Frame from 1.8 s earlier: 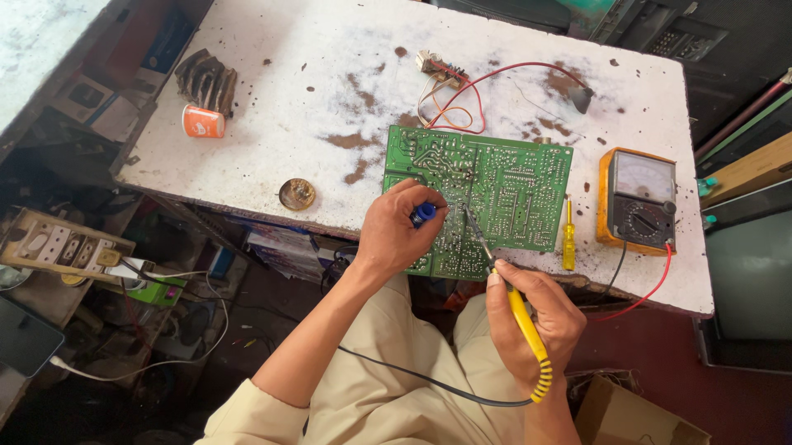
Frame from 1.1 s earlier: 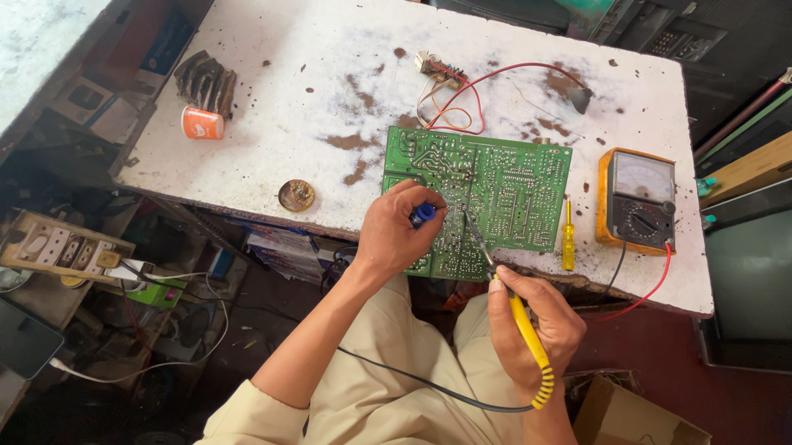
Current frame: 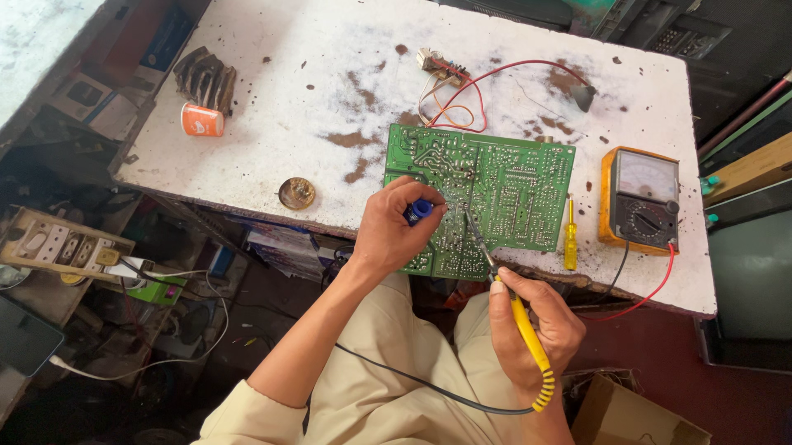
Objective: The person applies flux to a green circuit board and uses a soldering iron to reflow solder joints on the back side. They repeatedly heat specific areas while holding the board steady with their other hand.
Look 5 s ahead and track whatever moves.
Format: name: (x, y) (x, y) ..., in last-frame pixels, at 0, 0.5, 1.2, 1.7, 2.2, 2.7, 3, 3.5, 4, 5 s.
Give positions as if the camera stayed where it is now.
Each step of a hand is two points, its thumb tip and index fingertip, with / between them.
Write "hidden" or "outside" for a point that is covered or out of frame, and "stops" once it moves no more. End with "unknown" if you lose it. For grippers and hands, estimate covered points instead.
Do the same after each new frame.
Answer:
yellow-handled soldering iron: (512, 298) (540, 309) (535, 306) (533, 301) (538, 304) (547, 305) (545, 298) (523, 259) (519, 254) (608, 340)
blue solder wire spool: (418, 210) (349, 175) (336, 154) stops
left hand: (441, 209)/(437, 203) (376, 179)/(371, 164) (343, 164)/(340, 146) (343, 163)/(341, 145) (343, 165)/(339, 142) (370, 211)/(363, 191) (372, 206)/(377, 189) (378, 186)/(386, 178) (379, 186)/(384, 180) (370, 187)/(378, 181)
right hand: (500, 283)/(507, 269) (543, 298)/(541, 286) (543, 291)/(535, 283) (537, 288)/(532, 278) (547, 292)/(539, 282) (570, 299)/(543, 289) (562, 290)/(546, 279) (534, 251)/(527, 242) (530, 245)/(522, 237) (624, 345)/(613, 330)

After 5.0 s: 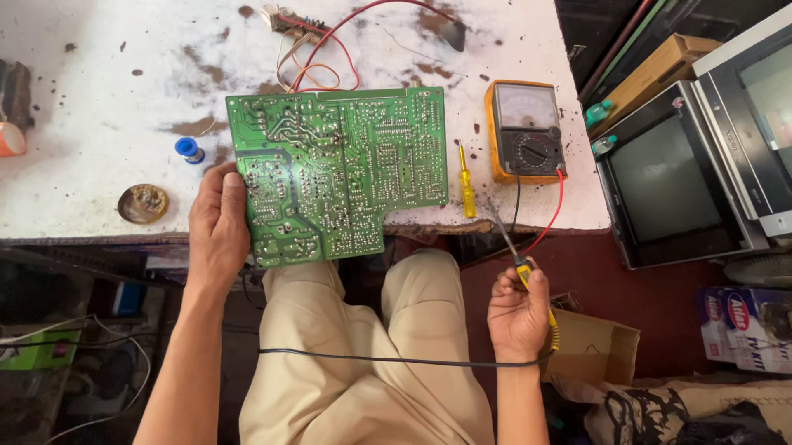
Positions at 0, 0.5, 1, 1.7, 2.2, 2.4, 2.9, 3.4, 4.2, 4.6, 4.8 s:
yellow-handled soldering iron: (526, 274) (527, 263) (495, 225) (480, 204) (478, 200) (480, 201) (479, 200) (523, 253) (538, 274) (341, 256) (301, 261)
small round flux tin: (144, 204) (144, 204) (144, 204) (144, 204) (144, 204) (144, 204) (144, 204) (144, 204) (144, 204) (147, 204) (162, 217)
left hand: (233, 176)/(247, 167) (236, 175)/(245, 159) (239, 168)/(249, 151) (239, 159)/(252, 142) (241, 162)/(260, 154) (240, 161)/(258, 153) (240, 161)/(258, 154) (236, 161)/(249, 148) (172, 213)/(83, 198) (177, 220)/(71, 185) (191, 232)/(89, 204)
right hand: (540, 275)/(529, 263) (551, 266)/(530, 250) (505, 214)/(496, 201) (480, 194)/(478, 180) (481, 193)/(479, 179) (484, 191)/(481, 180) (487, 189)/(480, 182) (540, 247)/(523, 244) (555, 273)/(537, 277) (332, 258)/(327, 236) (280, 257)/(275, 239)

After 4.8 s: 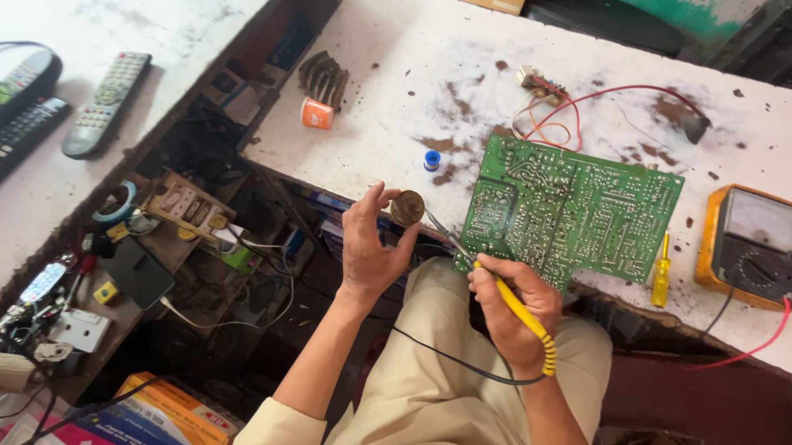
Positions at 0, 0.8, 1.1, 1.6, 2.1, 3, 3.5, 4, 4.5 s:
yellow-handled soldering iron: (497, 283) (695, 316) (676, 297) (678, 291) (681, 293) (678, 288) (701, 352) (697, 394) (691, 328)
small round flux tin: (407, 208) (394, 186) stops
left hand: (415, 224)/(378, 184) (406, 199)/(379, 163) (452, 195)/(452, 171) (470, 186)/(480, 171) (472, 186)/(482, 171) (470, 187)/(477, 172) (468, 185)/(477, 177) (464, 182)/(471, 178) (466, 184)/(477, 176)
right hand: (483, 272)/(483, 256) (708, 306)/(701, 294) (689, 291)/(685, 278) (679, 284)/(683, 270) (683, 285)/(685, 269) (697, 281)/(681, 278) (726, 351)/(702, 344) (722, 400)/(699, 388) (698, 323)/(696, 305)

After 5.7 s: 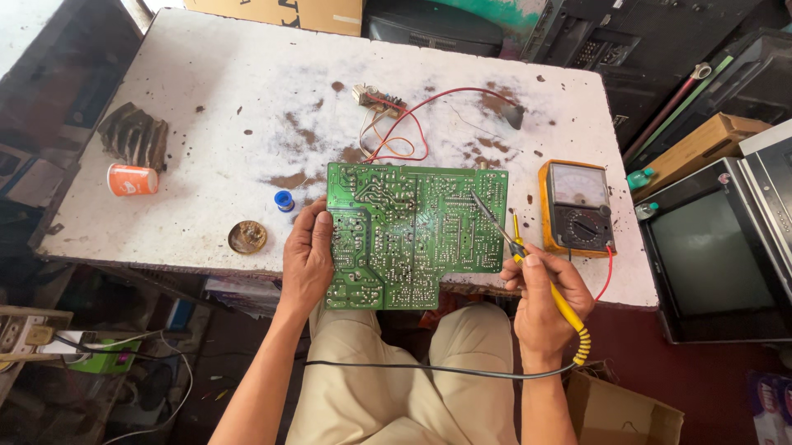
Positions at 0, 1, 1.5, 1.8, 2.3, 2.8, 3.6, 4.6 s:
yellow-handled soldering iron: (532, 272) (532, 268) (535, 259) (531, 263) (572, 339) (574, 338) (296, 246) (533, 266)
left hand: (325, 216)/(335, 200) (326, 215)/(335, 200) (326, 216)/(335, 201) (325, 216)/(334, 201) (321, 217)/(332, 206) (323, 221)/(326, 204) (334, 230)/(352, 201) (328, 223)/(338, 204)
right hand: (533, 260)/(531, 247) (537, 260)/(533, 249) (548, 249)/(537, 249) (545, 257)/(532, 257) (589, 335)/(570, 331) (592, 336)/(569, 323) (289, 246)/(292, 238) (524, 255)/(525, 239)

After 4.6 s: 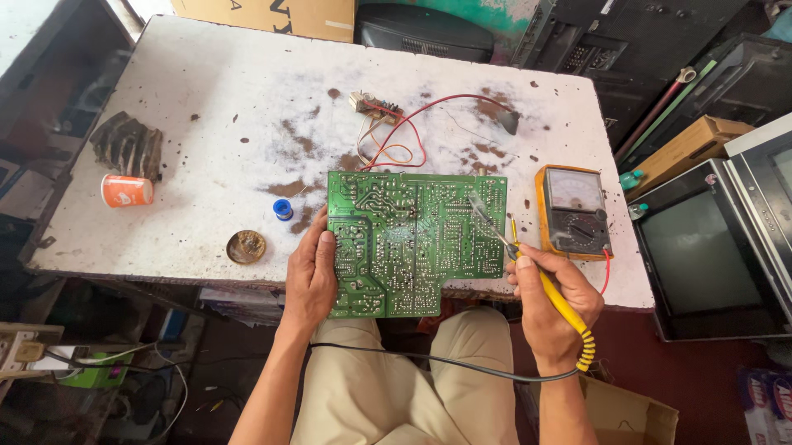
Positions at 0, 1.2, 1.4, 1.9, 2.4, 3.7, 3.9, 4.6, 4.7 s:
yellow-handled soldering iron: (533, 272) (536, 274) (531, 273) (530, 273) (536, 271) (557, 343) (534, 339) (494, 301) (491, 298)
right hand: (525, 261)/(525, 246) (536, 260)/(529, 251) (532, 260)/(526, 250) (531, 260)/(525, 251) (547, 264)/(538, 259) (579, 341)/(558, 327) (548, 334)/(536, 318) (496, 293)/(492, 278) (494, 291)/(491, 275)

